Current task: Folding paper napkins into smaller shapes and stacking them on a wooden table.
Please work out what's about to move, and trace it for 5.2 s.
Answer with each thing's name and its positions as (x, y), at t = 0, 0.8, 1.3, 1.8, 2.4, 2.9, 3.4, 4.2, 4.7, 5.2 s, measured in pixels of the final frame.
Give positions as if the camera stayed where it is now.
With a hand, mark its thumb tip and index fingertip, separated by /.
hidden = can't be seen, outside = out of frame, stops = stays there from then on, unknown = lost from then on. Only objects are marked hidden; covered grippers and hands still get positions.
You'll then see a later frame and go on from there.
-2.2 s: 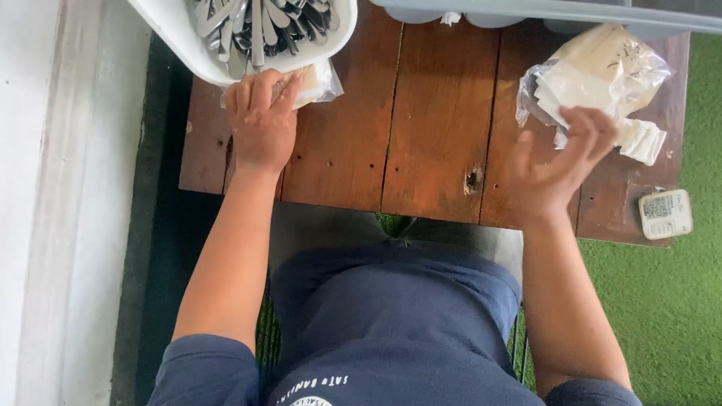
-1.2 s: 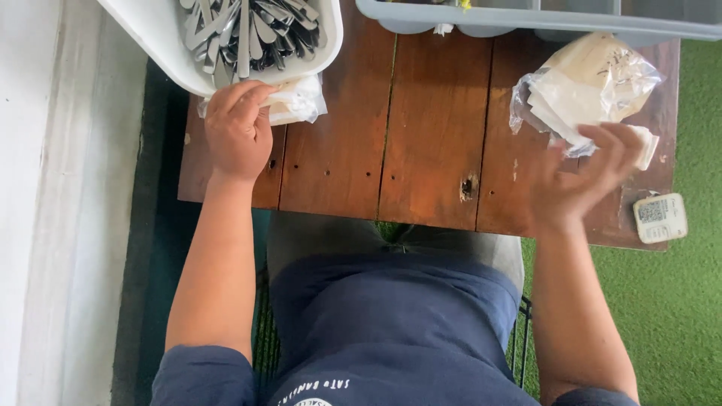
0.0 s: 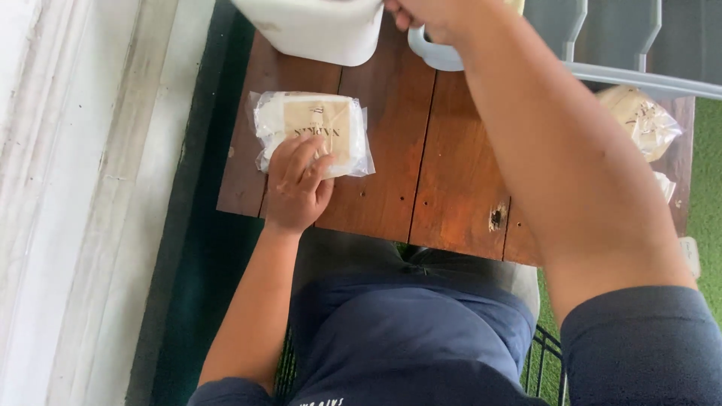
white plastic cutlery tub: (316, 25) (330, 53) (330, 53) (330, 53) (330, 53) (330, 53) (330, 53) (330, 53) (330, 53) hidden
plastic napkin pack with brown label: (314, 133) (383, 149) (450, 177) (460, 177) (484, 175) (493, 172) (494, 172) (512, 197) (510, 219) (487, 221)
pair of narrow folded napkins: hidden hidden hidden (435, 164) (378, 163) (389, 161) (403, 157) (451, 185) stops
left hand: (338, 166)/(331, 155) (388, 178)/(399, 161) (388, 173)/(389, 156) (395, 158)/(401, 157) (345, 156)/(323, 134) (375, 170)/(367, 126) (387, 152)/(384, 132) (481, 210)/(491, 166) (496, 233)/(498, 181) (464, 212)/(478, 180)
right hand: outside/(393, 8) (428, 120)/(437, 127) (499, 171)/(514, 157) (497, 177)/(499, 166) (540, 174)/(533, 158) (546, 173)/(545, 154) (549, 177)/(547, 157) (554, 191)/(541, 174) (496, 213)/(496, 191) (488, 228)/(532, 180)

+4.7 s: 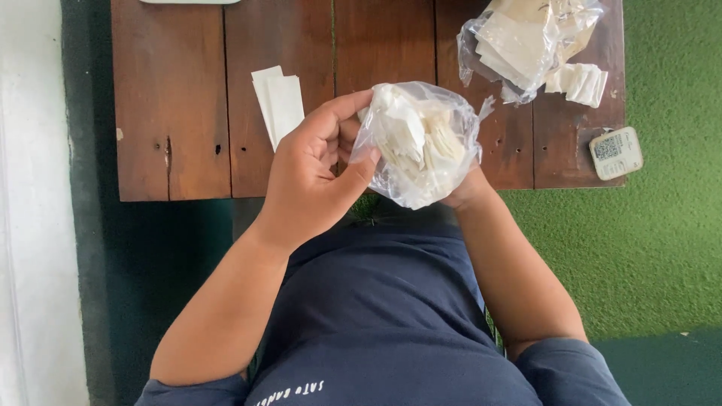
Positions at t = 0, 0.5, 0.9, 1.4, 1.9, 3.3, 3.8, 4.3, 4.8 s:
plastic napkin pack with brown label: (417, 142) (386, 147) (369, 157) (353, 158) (356, 159) (369, 151) (385, 147) (419, 139) (416, 139)
left hand: (378, 155)/(375, 97) (353, 142)/(367, 104) (365, 163)/(335, 113) (331, 172)/(321, 124) (339, 172)/(329, 126) (350, 163)/(355, 121) (368, 167)/(364, 115) (390, 204)/(358, 104) (384, 185)/(344, 96)
right hand: (416, 141)/(414, 117) (390, 155)/(424, 91) (380, 158)/(384, 123) (379, 156)/(384, 117) (377, 157)/(387, 105) (358, 180)/(385, 168) (386, 162)/(400, 162) (453, 144)/(438, 139) (454, 146)/(447, 131)

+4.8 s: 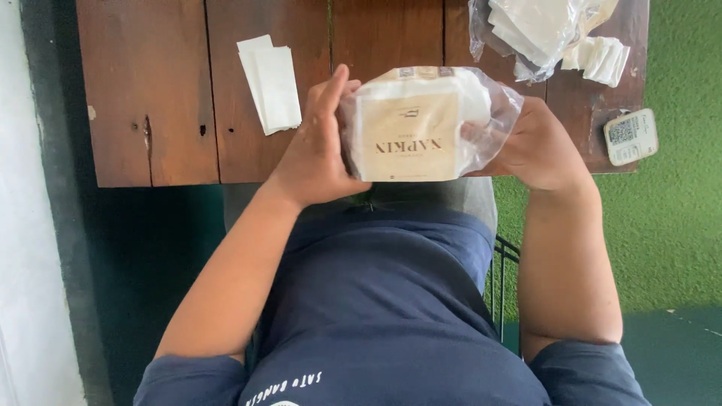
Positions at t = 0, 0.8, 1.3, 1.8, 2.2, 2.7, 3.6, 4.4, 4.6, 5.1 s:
plastic napkin pack with brown label: (420, 124) (344, 130) (340, 131) (341, 130) (343, 129) (347, 128) (343, 134) (329, 143) (326, 139) (334, 139)
stack of white square napkins: (476, 107) (485, 100) (560, 91) (616, 66) (522, 71) (484, 128) (485, 139) stops
single white paper napkin: hidden hidden hidden hidden hidden hidden hidden (354, 131) (384, 118) (547, 113)
left hand: (384, 173)/(341, 76) (337, 200)/(302, 89) (320, 186)/(298, 90) (322, 185)/(298, 92) (322, 186)/(299, 91) (335, 198)/(310, 85) (332, 178)/(289, 86) (328, 187)/(281, 95) (333, 181)/(270, 88) (330, 186)/(266, 84)
right hand: (461, 133)/(453, 116) (517, 98)/(509, 72) (610, 101)/(601, 69) (691, 58)/(692, 24) (567, 79)/(574, 37) (509, 131)/(546, 98) (340, 226)/(336, 175) (352, 138)/(363, 148) (399, 137)/(422, 155) (591, 116)/(597, 78)

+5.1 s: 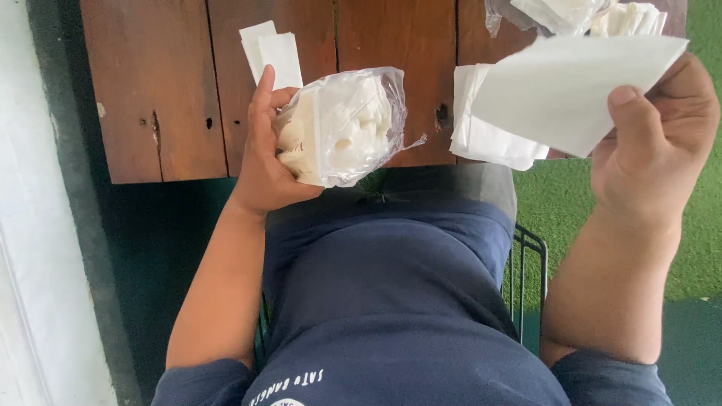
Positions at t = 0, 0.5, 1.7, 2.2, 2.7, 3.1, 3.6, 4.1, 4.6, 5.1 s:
plastic napkin pack with brown label: (338, 127) (336, 132) (273, 202) (182, 135) (248, 132) (289, 125) (273, 121) (277, 124) (270, 116) (232, 135)
pair of narrow folded napkins: (272, 54) (272, 54) (272, 54) (262, 55) (263, 145) hidden hidden hidden hidden hidden
bunch of crumpled folded napkins: (632, 20) (632, 20) (632, 20) (632, 20) (632, 20) (632, 20) (632, 20) (628, 26) (554, 69) hidden
single white paper napkin: (570, 90) (509, 110) (505, 115) stops
left hand: (336, 176)/(265, 72) (338, 177)/(266, 78) (286, 248)/(176, 156) (209, 194)/(65, 121) (256, 179)/(189, 92) (292, 176)/(281, 112) (254, 154)/(233, 104) (315, 177)/(266, 110) (268, 113)/(266, 119) (305, 142)/(307, 142)
right hand: (620, 92)/(628, 48) (540, 106)/(559, 97) (315, 186)/(306, 188) (292, 80)/(284, 76) (262, 153)/(252, 143) (277, 172)/(276, 178) (506, 104)/(471, 99) (627, 36)/(632, 27) (555, 94)/(561, 66) (273, 147)/(263, 150)

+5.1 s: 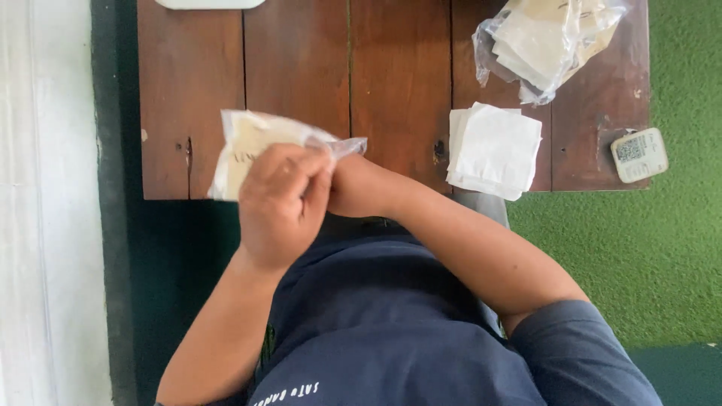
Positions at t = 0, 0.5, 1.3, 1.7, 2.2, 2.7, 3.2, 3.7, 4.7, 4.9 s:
plastic napkin pack with brown label: (269, 152) (318, 156) hidden hidden hidden hidden hidden hidden hidden hidden
stack of white square napkins: (493, 151) (493, 151) (493, 151) (493, 151) (494, 149) (538, 145) (599, 143) stops
single white paper napkin: (499, 147) (499, 147) (499, 147) (499, 147) (498, 147) (538, 146) (598, 144) (600, 143) stops
left hand: (329, 161)/(330, 161) (283, 145)/(281, 143) (318, 147)/(305, 111) (318, 148)/(308, 125) stops
right hand: (297, 167)/(288, 169) (331, 216)/(337, 131) unknown

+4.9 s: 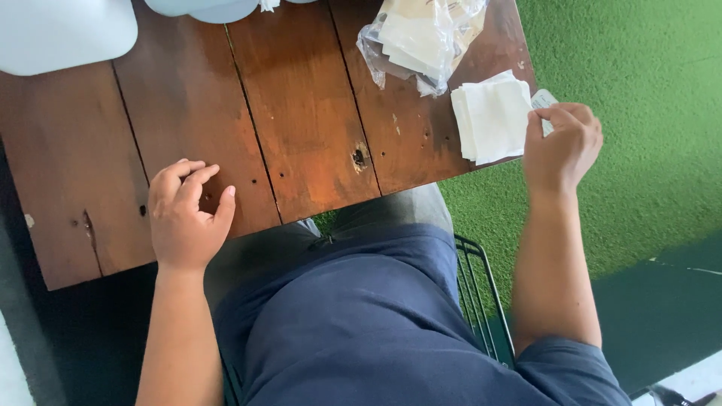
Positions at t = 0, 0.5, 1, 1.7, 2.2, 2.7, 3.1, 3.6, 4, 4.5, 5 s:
single white paper napkin: (499, 115) (378, 112) (282, 129) (286, 128) (291, 140) (292, 155) stops
left hand: (226, 186)/(214, 169) (272, 175)/(255, 144) (265, 148)/(262, 145) (313, 153)/(291, 138) (260, 171)/(238, 143) (208, 201)/(167, 155) (208, 147)/(191, 122) (195, 170)/(175, 143) (195, 183)/(174, 153) (214, 188)/(190, 156) (219, 186)/(187, 142)
right hand: (536, 115)/(534, 117) (410, 115)/(409, 111) (330, 134)/(335, 114) (332, 135)/(331, 138) (334, 145)/(326, 149) (341, 153)/(328, 152) (337, 153)/(328, 151) stops

